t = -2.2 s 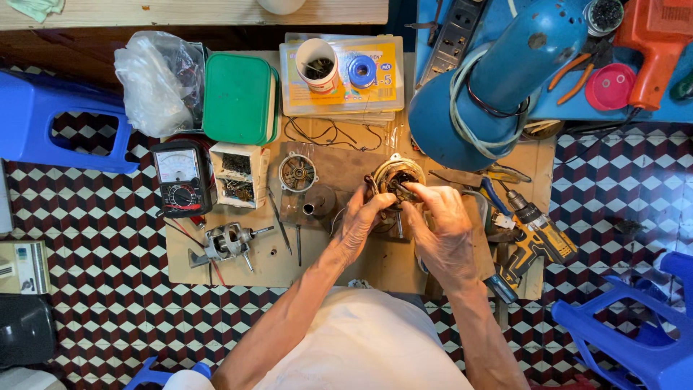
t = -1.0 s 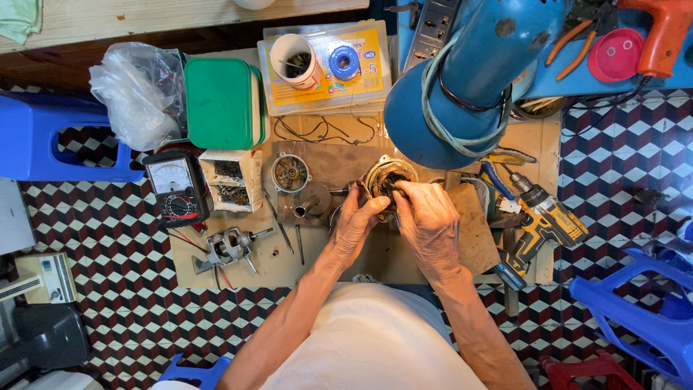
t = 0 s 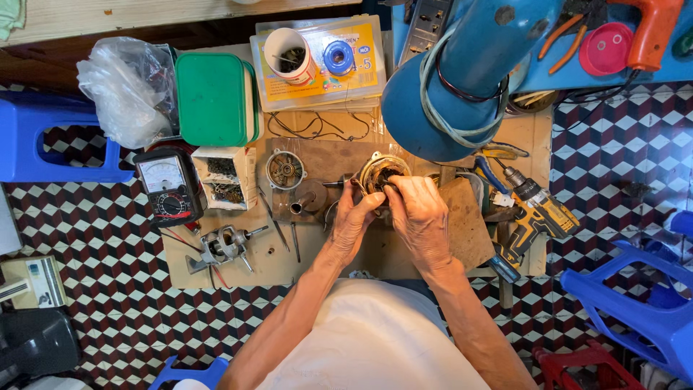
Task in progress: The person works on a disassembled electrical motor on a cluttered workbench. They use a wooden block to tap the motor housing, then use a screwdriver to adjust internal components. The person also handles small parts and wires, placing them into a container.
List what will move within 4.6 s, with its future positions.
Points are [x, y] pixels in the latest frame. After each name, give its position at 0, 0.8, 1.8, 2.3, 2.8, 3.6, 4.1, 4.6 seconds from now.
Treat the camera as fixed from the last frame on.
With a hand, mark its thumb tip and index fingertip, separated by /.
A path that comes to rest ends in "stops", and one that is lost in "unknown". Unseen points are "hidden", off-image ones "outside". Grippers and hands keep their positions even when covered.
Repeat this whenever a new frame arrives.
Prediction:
round motor housing with copper windings: [384, 177] [386, 177] [381, 186] [373, 189] [374, 194] [373, 202] [376, 202] [378, 199]
wooden block: [466, 223] [466, 223] [457, 218] [402, 214] [443, 228] [411, 225] [419, 222] [460, 211]
left hand: [378, 197]/[371, 177] [378, 196]/[375, 177] [371, 205]/[373, 185] [371, 207]/[372, 190] [366, 208]/[366, 189] [371, 219]/[375, 199] [374, 218]/[374, 197] [367, 213]/[372, 193]
right hand: [389, 190]/[393, 180] [388, 190]/[390, 176] [425, 253]/[476, 206] [383, 257]/[410, 203] [400, 268]/[448, 220] [381, 259]/[411, 214] [393, 256]/[429, 216] [429, 230]/[478, 203]

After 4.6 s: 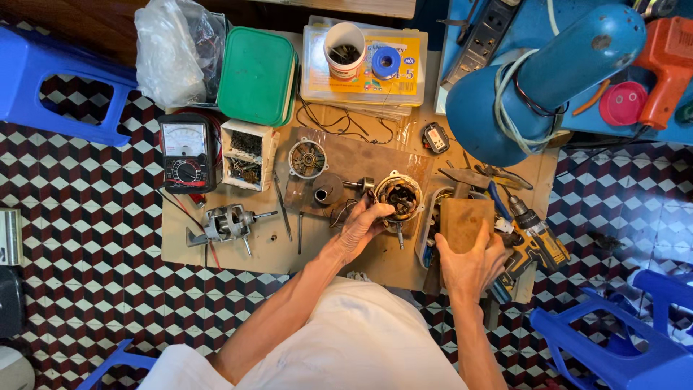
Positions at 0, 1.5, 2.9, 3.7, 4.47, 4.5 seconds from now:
wooden block: [466, 224] [474, 237] stops
left hand: [388, 208]/[391, 191] [389, 204]/[391, 190] [377, 198]/[387, 196] stops
right hand: [438, 236]/[488, 217] [525, 216]/[512, 217] [537, 217]/[524, 221] [532, 208]/[517, 213] [528, 201]/[515, 206] [527, 201]/[515, 206]

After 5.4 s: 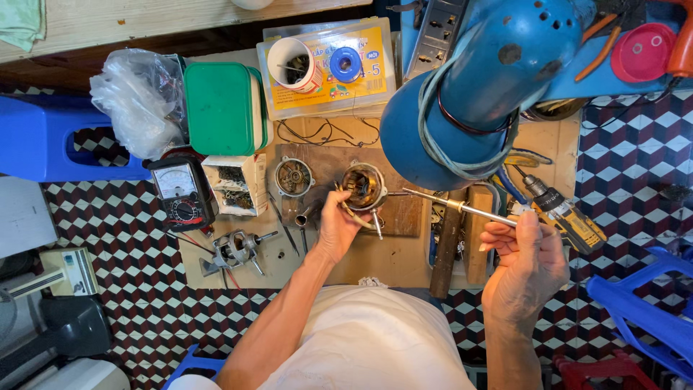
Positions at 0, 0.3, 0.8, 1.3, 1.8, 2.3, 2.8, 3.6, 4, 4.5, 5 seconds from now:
round motor housing with copper windings: [363, 186] [353, 194] [363, 176] [383, 171] [378, 178] stops
long steel screwdriver rod: [469, 209] [482, 220] [491, 237] [493, 248] [480, 244] [432, 231] [390, 212] [478, 232] [510, 157] [495, 157] hidden
small brass bushing: [455, 205] [465, 214] [476, 229] [477, 239] [466, 236] [426, 225] [393, 209] [365, 185] [388, 209] [374, 209] hidden
left hand: [345, 190]/[364, 184] [328, 194]/[360, 187] [350, 180]/[364, 178] [377, 175]/[377, 170] [372, 187]/[367, 178] [393, 225]/[405, 216] [386, 209]/[403, 203] [354, 185]/[364, 173] [377, 206]/[390, 199] [364, 217]/[374, 204] [386, 199]/[352, 149]
right hand: [532, 218]/[519, 220] [545, 231]/[529, 233] [559, 251]/[543, 252] [559, 264]/[544, 263] [538, 259]/[526, 260] [496, 248]/[484, 248] [418, 246]/[401, 245] [494, 273]/[485, 265] [522, 166]/[523, 160] [503, 187]/[510, 173] [469, 249]/[497, 235]

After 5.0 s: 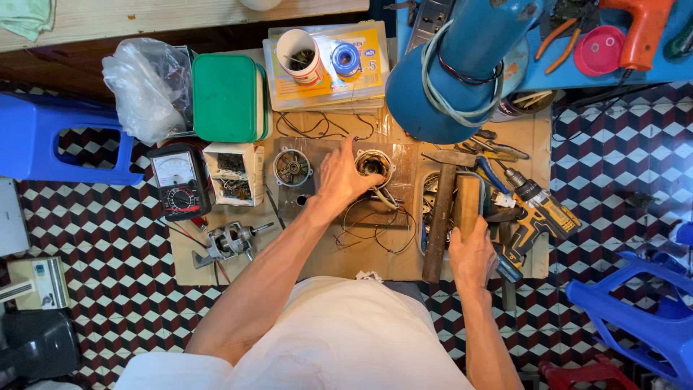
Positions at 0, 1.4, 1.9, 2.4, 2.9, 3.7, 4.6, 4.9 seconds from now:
round motor housing with copper windings: [372, 168] [303, 213] [302, 211] [325, 188] [379, 159] [387, 159] [383, 155] [383, 155]
wooden block: [467, 211] [367, 146] [372, 151] [370, 156] [347, 157] stops
left hand: [380, 180]/[349, 135] [328, 240]/[274, 194] [324, 236]/[274, 193] [341, 213]/[300, 166] [384, 182]/[360, 147] [390, 183]/[374, 137] [347, 179]/[363, 171] [339, 181]/[353, 177]
right hand: [456, 230]/[481, 216] [385, 166]/[386, 138] [379, 147]/[377, 125] [386, 130]/[381, 112] [465, 212]/[465, 200] [430, 233]/[435, 220] [401, 230]/[404, 214] [378, 232]/[379, 218]

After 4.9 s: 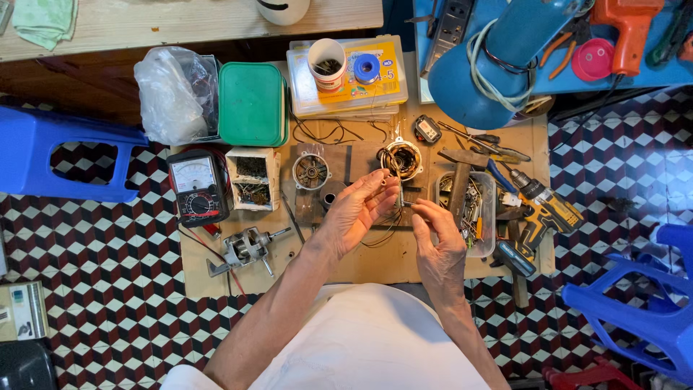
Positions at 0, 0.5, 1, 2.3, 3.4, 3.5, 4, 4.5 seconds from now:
small brass bushing: [384, 182] [390, 184] [398, 174] [401, 190] [413, 196] [411, 195] [423, 201] [426, 203]
left hand: [374, 176]/[385, 174] [377, 169]/[387, 181] [395, 182]/[404, 179] [390, 184]/[405, 194] [405, 187]/[421, 200] [401, 189]/[418, 203] [414, 200]/[419, 194] [427, 210]/[417, 185]
right hand: [416, 219]/[416, 207] [403, 184]/[395, 174] [411, 172]/[403, 169] [489, 236]/[490, 233] [450, 200]/[441, 199] [455, 197]/[441, 199] [442, 206]/[437, 199] [436, 205]/[430, 198]

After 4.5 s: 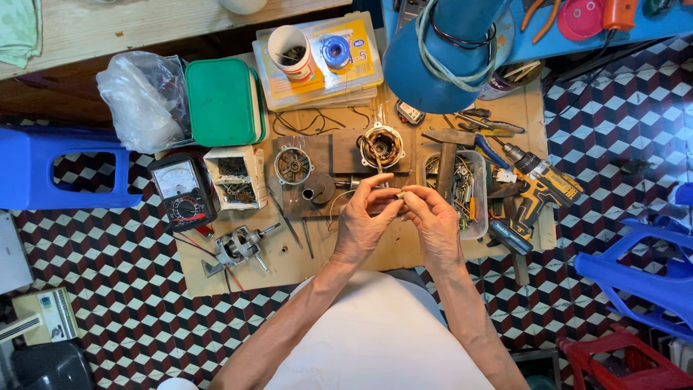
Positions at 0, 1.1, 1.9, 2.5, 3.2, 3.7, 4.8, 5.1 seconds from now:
small brass bushing: [401, 195] [404, 191] [398, 187] [400, 187] [389, 208] [433, 228] [494, 227] [493, 227]
left hand: [401, 203]/[389, 176] [389, 193]/[399, 185] [385, 191]/[394, 185] [385, 191]/[394, 187] [378, 209]/[387, 203] [421, 228]/[429, 227] [431, 212]/[420, 191] [435, 191]/[422, 169]
right hand: [411, 196]/[405, 188] [417, 191]/[408, 188] [409, 191]/[407, 185] [398, 195]/[408, 181] [396, 215]/[399, 203] [433, 237]/[433, 227] [509, 229]/[498, 226] [507, 226]/[496, 224]

